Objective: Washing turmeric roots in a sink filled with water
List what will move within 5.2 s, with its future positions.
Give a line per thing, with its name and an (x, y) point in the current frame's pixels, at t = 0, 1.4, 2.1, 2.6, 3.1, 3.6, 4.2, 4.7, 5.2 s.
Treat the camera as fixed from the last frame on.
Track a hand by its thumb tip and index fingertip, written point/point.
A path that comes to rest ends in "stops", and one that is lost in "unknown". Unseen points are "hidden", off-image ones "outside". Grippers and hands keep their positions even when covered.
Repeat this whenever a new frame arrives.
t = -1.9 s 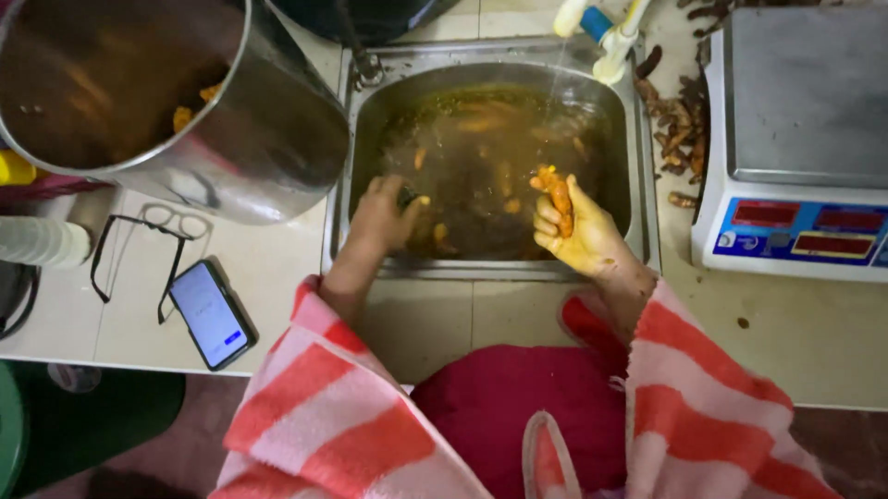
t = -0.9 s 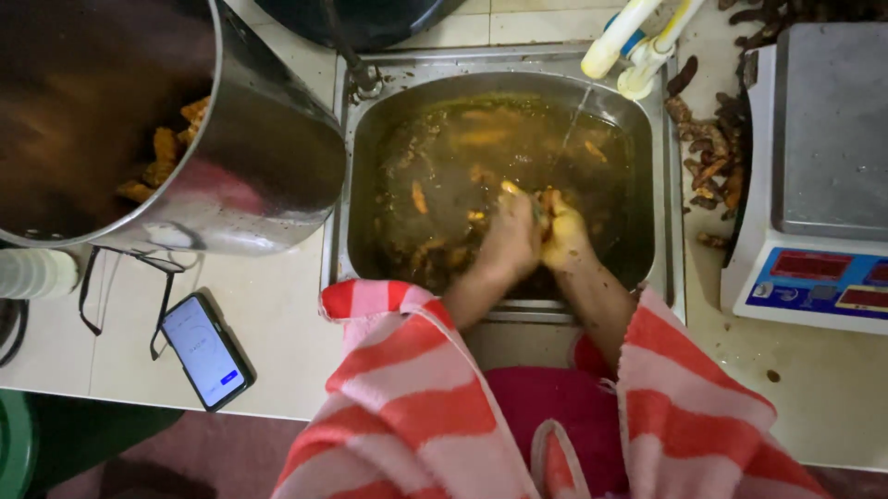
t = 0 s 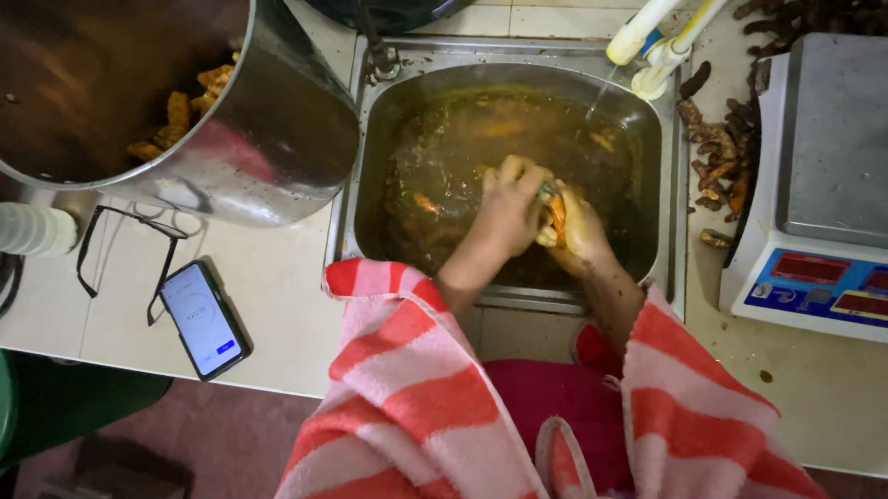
dark scouring pad: (547, 191) (522, 197) (520, 207) (488, 204) (495, 229) (499, 229) (468, 205) (494, 183) (479, 169)
thick orange turmeric root: (558, 213) (540, 216) (534, 216) (526, 212) (521, 216) (520, 214) (524, 228) (514, 226) (521, 217)
left hand: (543, 200)/(551, 182) (522, 208)/(524, 188) (516, 217)/(522, 193) (500, 213)/(498, 198) (508, 210)/(505, 210) (503, 199)/(503, 201) (479, 205)/(472, 198) (501, 192)/(487, 179) (484, 175)/(470, 160)
right hand: (556, 176)/(543, 204) (517, 227)/(523, 209) (517, 227)/(516, 201) (517, 228)/(523, 210) (517, 229)/(517, 210) (512, 231)/(512, 212) (521, 222)/(516, 235) (510, 238)/(507, 225) (523, 219)/(512, 208)

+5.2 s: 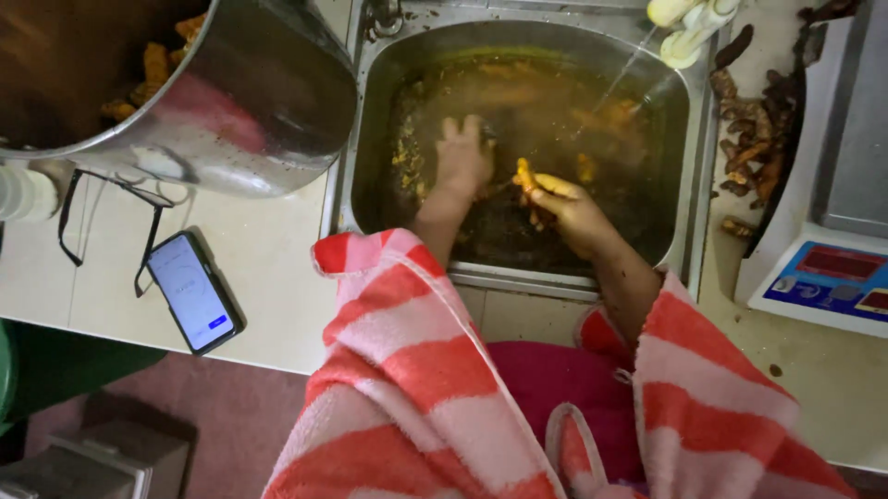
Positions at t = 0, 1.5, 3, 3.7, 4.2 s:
thick orange turmeric root: (530, 190) (246, 57) hidden hidden hidden
left hand: (492, 143)/(477, 125) (219, 71)/(167, 37) (574, 192)/(568, 173) (495, 154)/(472, 138) (556, 155)/(539, 140)
right hand: (532, 192)/(521, 180) (553, 231)/(536, 197) (550, 160)/(542, 147) (563, 150)/(551, 130) (556, 156)/(551, 134)

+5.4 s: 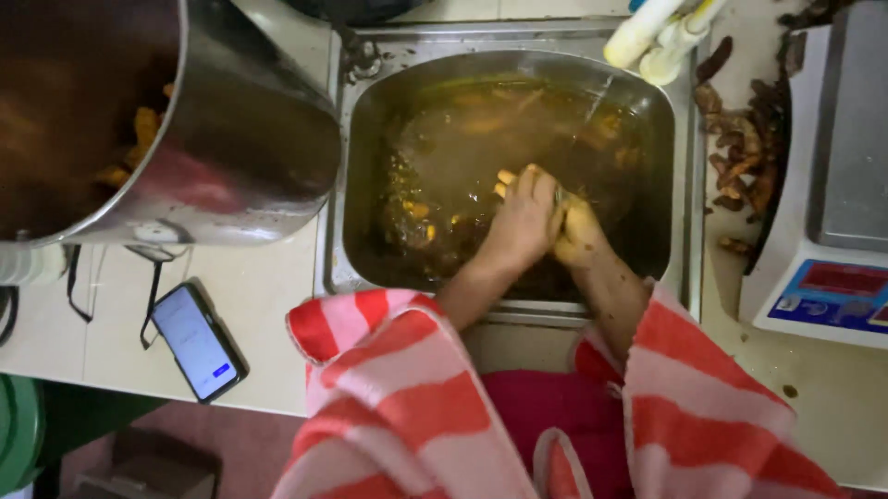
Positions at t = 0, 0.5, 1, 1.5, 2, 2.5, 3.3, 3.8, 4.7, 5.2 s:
dark scouring pad: (559, 197) (537, 158) (547, 165) (557, 172) (538, 161) (553, 201) (545, 167) (557, 208) (550, 183) (546, 169)
slender brownish turmeric root: hidden (548, 208) (559, 200) (561, 205) (551, 197) (551, 190) (554, 198) (557, 181) (564, 191) (556, 199)
left hand: (565, 205)/(552, 187) (533, 165)/(523, 151) (477, 180)/(447, 160) (554, 185)/(546, 164) (532, 174)/(524, 150) (555, 209)/(551, 194) (550, 202)/(540, 158) (562, 216)/(563, 197) (464, 174)/(441, 153) (536, 173)/(547, 157)
right hand: (537, 167)/(532, 164) (529, 182)/(529, 179) (553, 165)/(547, 160) (543, 178)/(535, 167) (547, 155)/(534, 165) (546, 167)/(527, 154) (553, 163)/(543, 158) (552, 157)/(535, 145) (567, 155)/(550, 141) (548, 152)/(532, 150)

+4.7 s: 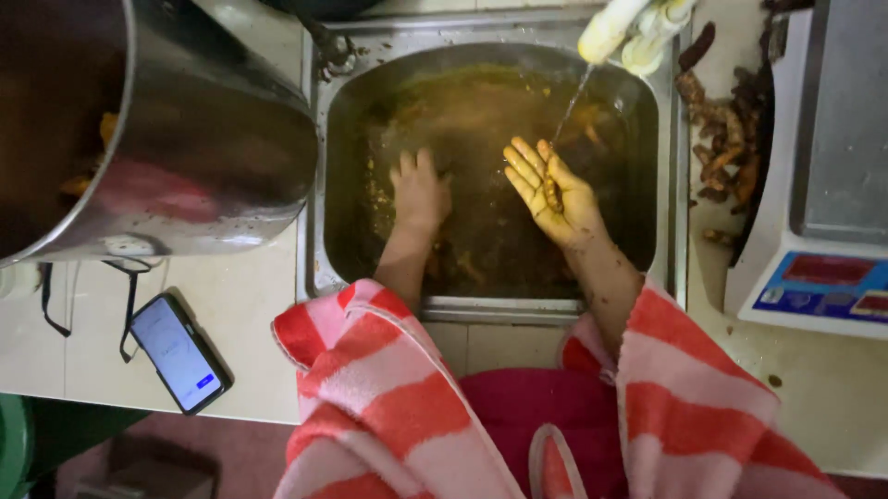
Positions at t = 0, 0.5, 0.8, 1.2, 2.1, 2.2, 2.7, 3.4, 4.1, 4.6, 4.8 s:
dark scouring pad: (539, 185) (534, 170) (526, 171) (529, 167) (549, 200) (526, 155) hidden hidden (466, 180) (538, 156) (535, 154)
slender brownish turmeric root: (552, 193) (544, 201) (540, 209) (537, 203) (551, 217) (539, 202) (548, 193) (550, 190) (553, 187) (548, 193) (548, 192)
left hand: (453, 176)/(429, 155) (524, 175)/(535, 159) (514, 183)/(524, 165) (519, 176)/(525, 153) (537, 206)/(541, 179) (517, 169)/(517, 143) (433, 199)/(421, 176) (557, 212)/(552, 186) (480, 182)/(467, 171) (542, 167)/(532, 151) (540, 188)/(538, 152)
right hand: (555, 156)/(538, 142) (536, 153)/(520, 152) (533, 154)/(518, 161) (530, 162)/(520, 164) (524, 150)/(513, 160) (527, 156)/(518, 164) (549, 161)/(531, 161) (534, 158)/(525, 159) (549, 163)/(531, 150) stops

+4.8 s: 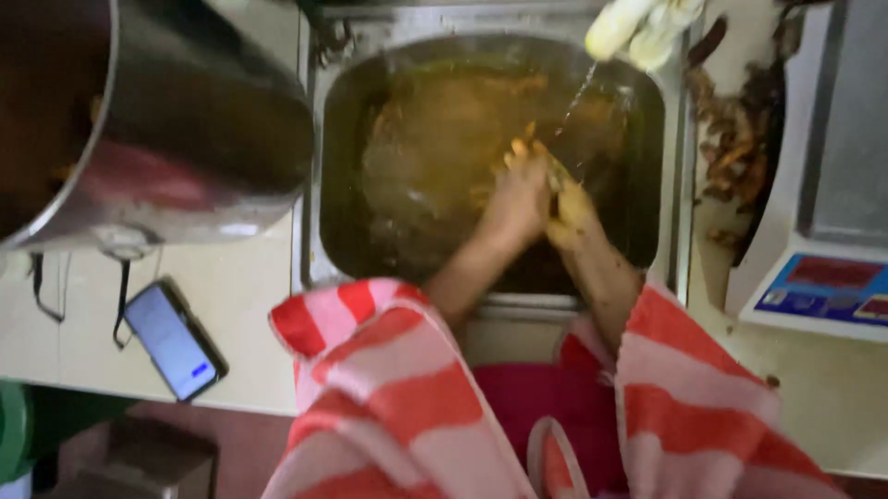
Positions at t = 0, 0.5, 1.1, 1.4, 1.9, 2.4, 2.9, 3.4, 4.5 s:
dark scouring pad: (538, 147) (531, 142) (469, 172) (554, 158) (555, 183) (513, 197) (497, 169) (510, 164) (524, 161)
slender brownish turmeric root: (550, 186) (548, 183) (557, 178) (556, 177) (544, 187) (534, 194) (525, 201) (524, 202) (534, 195)
left hand: (542, 182)/(541, 145) (534, 156)/(522, 135) (489, 175)/(476, 161) (541, 167)/(551, 140) (547, 190)/(559, 168) (528, 201)/(521, 189) (507, 171)/(498, 154) (508, 169)/(516, 151) (521, 164)/(533, 147)
right hand: (550, 155)/(534, 143) (550, 154)/(544, 138) (568, 143)/(545, 138) (556, 151)/(538, 147) (558, 151)/(542, 158) (524, 169)/(508, 166) (518, 184)/(513, 175) (520, 186)/(516, 179) (531, 174)/(537, 184)

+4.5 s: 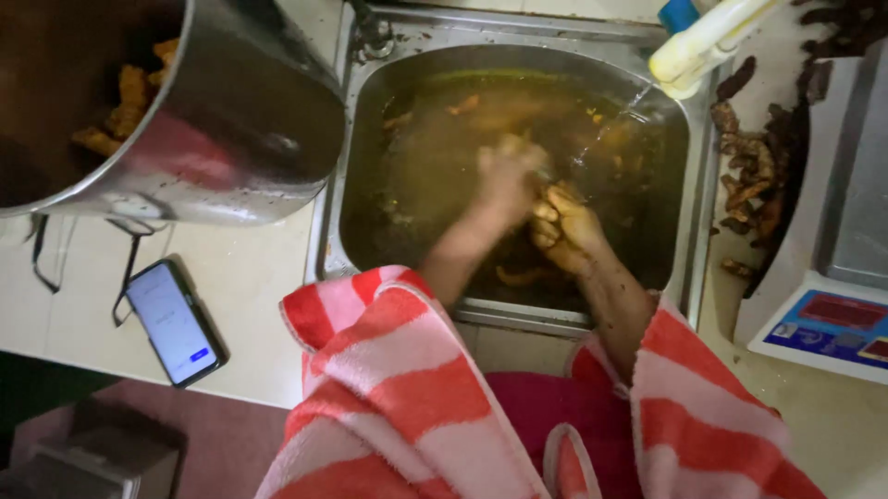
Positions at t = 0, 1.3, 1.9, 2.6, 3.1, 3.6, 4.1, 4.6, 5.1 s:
dark scouring pad: (538, 177) (531, 197) (524, 182) (445, 167) (444, 184) (407, 206) (430, 213) (505, 164) hidden
slender brownish turmeric root: (547, 211) (536, 220) (531, 213) (528, 191) (516, 136) hidden hidden hidden hidden
ridged yellow turmeric root: hidden hidden hidden hidden (485, 214) (485, 214) (494, 203) (543, 202) hidden
left hand: (536, 179)/(549, 165) (523, 201)/(538, 198) (526, 187)/(525, 176) (460, 187)/(450, 164) (448, 198)/(445, 172) (419, 212)/(409, 193) (437, 223)/(431, 203) (514, 176)/(507, 161) (557, 211)/(559, 188)
right hand: (546, 190)/(551, 200) (532, 210)/(525, 198) (527, 206)/(523, 189) (546, 197)/(530, 191) (542, 158)/(522, 144) unknown

